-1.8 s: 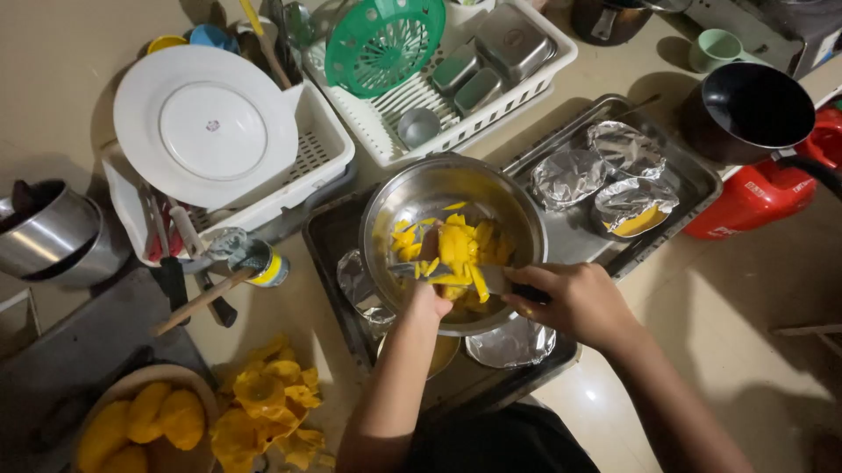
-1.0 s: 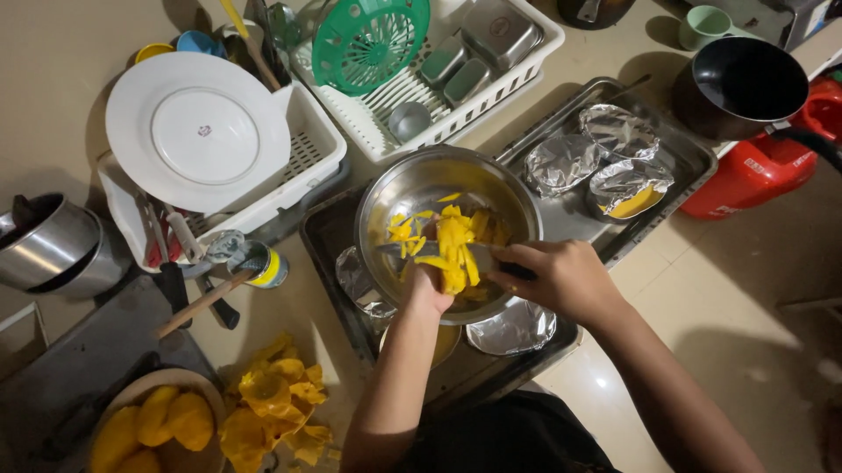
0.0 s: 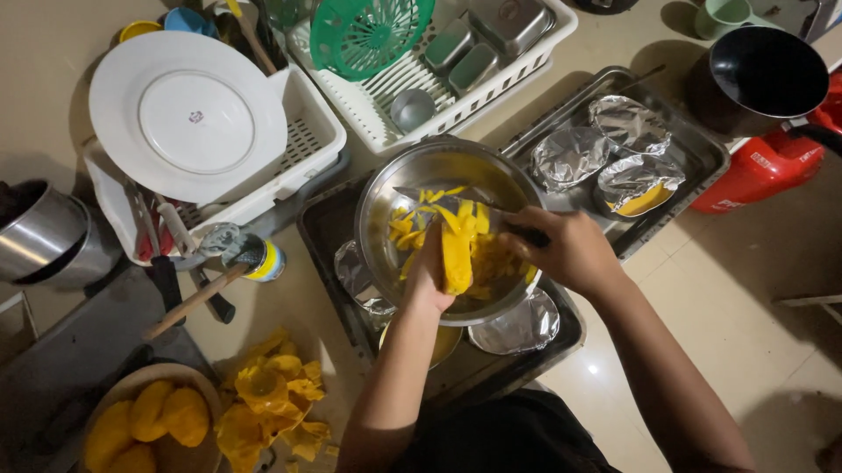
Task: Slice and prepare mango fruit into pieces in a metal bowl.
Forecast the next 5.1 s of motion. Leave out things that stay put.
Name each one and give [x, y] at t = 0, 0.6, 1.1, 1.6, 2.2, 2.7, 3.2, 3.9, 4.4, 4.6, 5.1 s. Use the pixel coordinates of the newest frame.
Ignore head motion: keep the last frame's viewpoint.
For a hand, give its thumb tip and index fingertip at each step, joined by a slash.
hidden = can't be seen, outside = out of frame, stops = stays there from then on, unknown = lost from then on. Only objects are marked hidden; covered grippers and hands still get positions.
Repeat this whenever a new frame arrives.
black-handled kitchen knife: [484, 217] [480, 259] [481, 254] [484, 248] [507, 239] [535, 268] [609, 269] [510, 295] [514, 262] [516, 274] [504, 294]
peeled mango: [457, 258] [452, 260] [453, 259] [456, 269] [439, 253] [417, 236] [396, 233] [397, 237] [460, 275] [443, 260] [432, 248]
left hand: [435, 222]/[458, 225] [429, 215]/[451, 216] [433, 216]/[451, 219] [439, 223]/[455, 224] [450, 230]/[426, 223] [444, 233]/[403, 210] [415, 222]/[379, 207] [410, 224]/[378, 210] [463, 281]/[469, 237] [458, 254]/[446, 222] [407, 218]/[434, 218]
right hand: [505, 243]/[507, 221] [500, 282]/[503, 257] [500, 277]/[506, 255] [503, 273]/[507, 249] [534, 279]/[546, 240] [585, 285]/[560, 263] [664, 291]/[647, 279] [534, 312]/[521, 293] [536, 298]/[533, 278] [551, 314]/[546, 295] [544, 342]/[541, 310]

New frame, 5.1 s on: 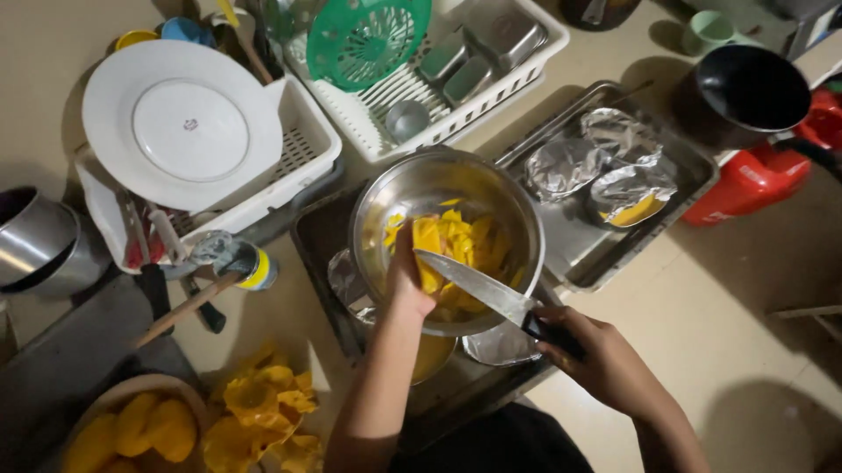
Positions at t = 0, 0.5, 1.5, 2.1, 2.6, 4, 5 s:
black-handled kitchen knife: [500, 300] [471, 298] [476, 291] [476, 285] [478, 278] [475, 265] [518, 307]
peeled mango: [429, 251] [435, 248] [449, 250] [450, 254] [450, 256] [451, 265] [405, 251]
left hand: [405, 220]/[432, 222] [412, 214]/[440, 229] [428, 218]/[454, 229] [425, 224]/[449, 232] [427, 222]/[453, 235] [427, 225]/[455, 235] [376, 222]/[405, 233]
right hand: [540, 349]/[537, 316] [518, 330]/[521, 301] [517, 321]/[518, 292] [516, 314]/[520, 290] [515, 309]/[520, 284] [504, 295]/[510, 268] [549, 314]/[532, 338]

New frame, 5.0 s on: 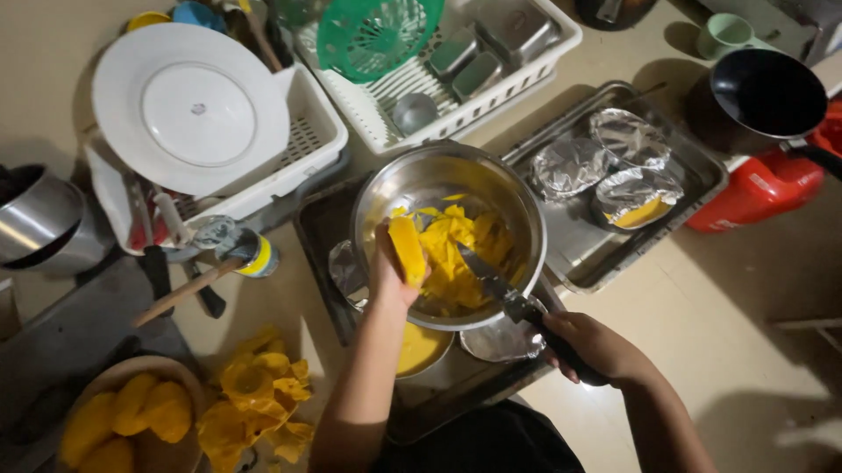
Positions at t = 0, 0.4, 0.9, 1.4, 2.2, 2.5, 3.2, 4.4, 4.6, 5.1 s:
black-handled kitchen knife: [518, 307] [538, 293] [479, 289] [473, 300] [467, 295] [471, 296] [468, 287] [469, 277] stops
peeled mango: [407, 250] [416, 246] [442, 243] [438, 244] [446, 244] [454, 247] [450, 245] [447, 249] stops
left hand: [378, 221]/[407, 232] [388, 218]/[408, 221] [423, 220]/[444, 230] [412, 213]/[443, 228] [422, 214]/[451, 227] [433, 214]/[459, 227] [428, 214]/[452, 223] [423, 219]/[450, 224] stops
right hand: [549, 314]/[532, 338] [584, 325]/[566, 322] [526, 329]/[508, 288] [531, 332]/[509, 295] [525, 323]/[507, 289] [528, 323]/[507, 290] [518, 312]/[497, 282] [514, 304]/[498, 277] [508, 305]/[493, 275] [502, 303]/[489, 273]

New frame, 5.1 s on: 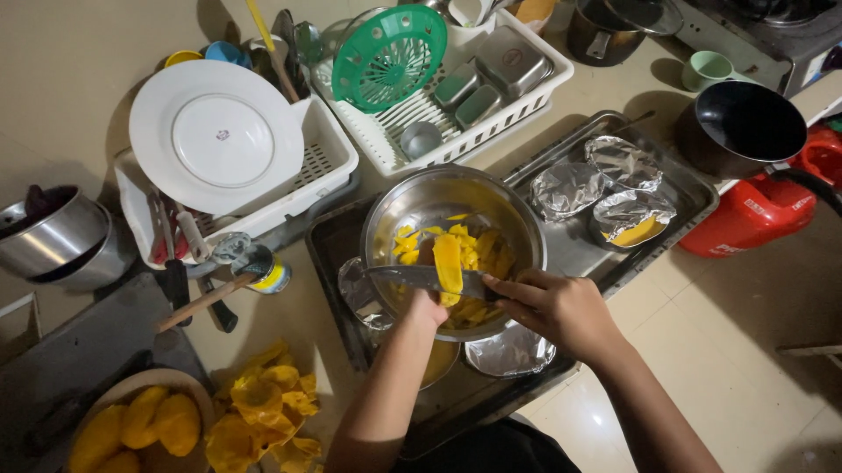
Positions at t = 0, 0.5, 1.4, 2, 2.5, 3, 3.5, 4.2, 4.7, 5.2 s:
black-handled kitchen knife: [467, 282] [469, 278] [471, 276] [472, 272] [474, 269] [477, 267] [478, 263] [503, 278] [493, 319] [484, 288]
peeled mango: [449, 268] [451, 268] [455, 269] [454, 270] [456, 274] [457, 275] [458, 278] [431, 266] [421, 264] [453, 266]
left hand: [427, 238]/[451, 244] [427, 238]/[449, 243] [430, 235]/[452, 240] [434, 237]/[455, 238] [434, 238]/[454, 239] [437, 241]/[459, 242] [440, 244]/[462, 247] [407, 235]/[433, 242] [396, 238]/[422, 243] [441, 245]/[453, 243]
right hand: [502, 308]/[490, 280] [504, 303]/[494, 278] [504, 302]/[492, 274] [498, 297]/[487, 270] [500, 297]/[493, 268] [502, 295]/[493, 266] [500, 291]/[490, 261] [531, 275]/[524, 305] [528, 332]/[525, 352] [512, 333]/[503, 289]

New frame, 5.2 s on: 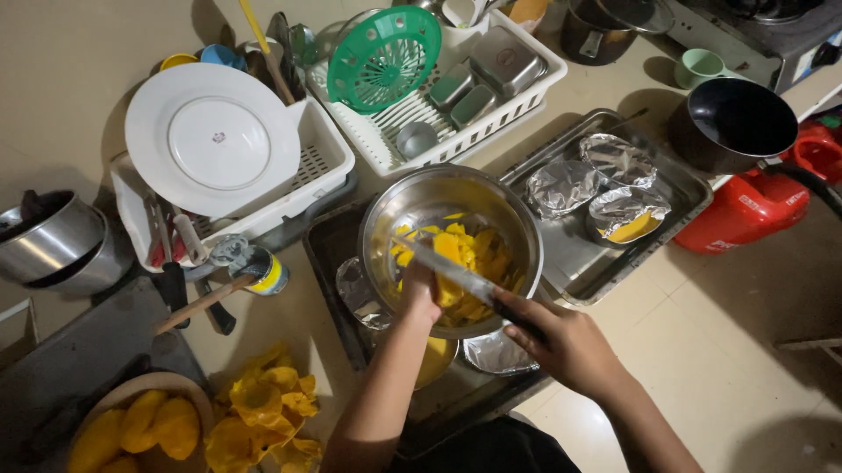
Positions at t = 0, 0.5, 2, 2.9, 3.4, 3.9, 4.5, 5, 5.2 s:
black-handled kitchen knife: [476, 288] [471, 285] [464, 285] [468, 282] [470, 280] [471, 277] [471, 269] [474, 274] [474, 278]
right hand: [505, 333]/[495, 289] [509, 325]/[496, 286] [511, 317]/[488, 280] [510, 312]/[491, 276] [515, 314]/[497, 275] [514, 310]/[495, 272] [506, 300]/[490, 264] [516, 308]/[501, 274] [515, 310]/[498, 275]

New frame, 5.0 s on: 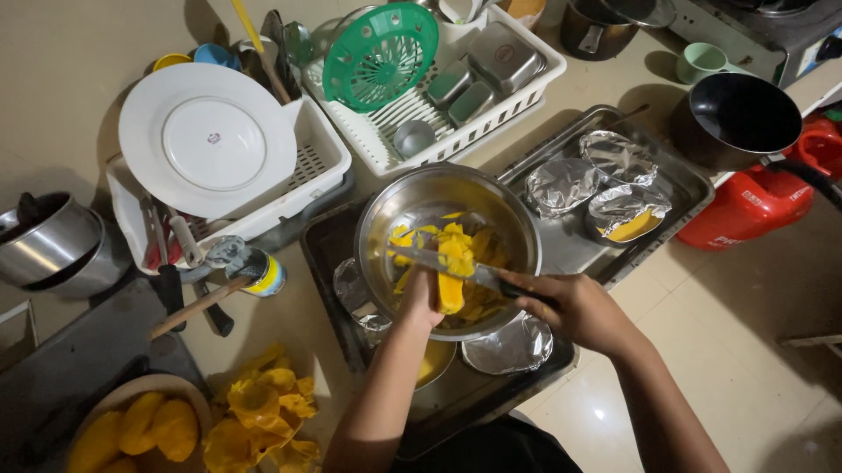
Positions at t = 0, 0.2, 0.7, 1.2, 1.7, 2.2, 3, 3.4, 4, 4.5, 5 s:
black-handled kitchen knife: [476, 273] [477, 277] [481, 270] [496, 248] [492, 273] [522, 289] [503, 291] [514, 285] [518, 279] [487, 316] [482, 309]
peeled mango: [451, 280] [452, 280] [449, 280] [457, 283] [464, 329] [450, 305] [412, 278] [428, 277] [449, 286] [445, 289] [445, 267]
left hand: [439, 246]/[453, 247] [432, 244]/[449, 244] [430, 241]/[450, 244] [438, 243]/[459, 247] [480, 283]/[514, 285] [463, 266]/[466, 258] [410, 268]/[404, 232] [392, 257]/[422, 241] [434, 251]/[455, 251] [421, 252]/[450, 255] [430, 242]/[453, 252]
right hand: [519, 307]/[504, 273] [518, 309]/[501, 274] [521, 303]/[506, 271] [523, 281]/[515, 248] [507, 316]/[526, 302] [542, 325]/[553, 310] [519, 342]/[510, 336] [532, 337]/[521, 342] [540, 322]/[523, 318] [522, 361]/[519, 341] [529, 344]/[520, 308]

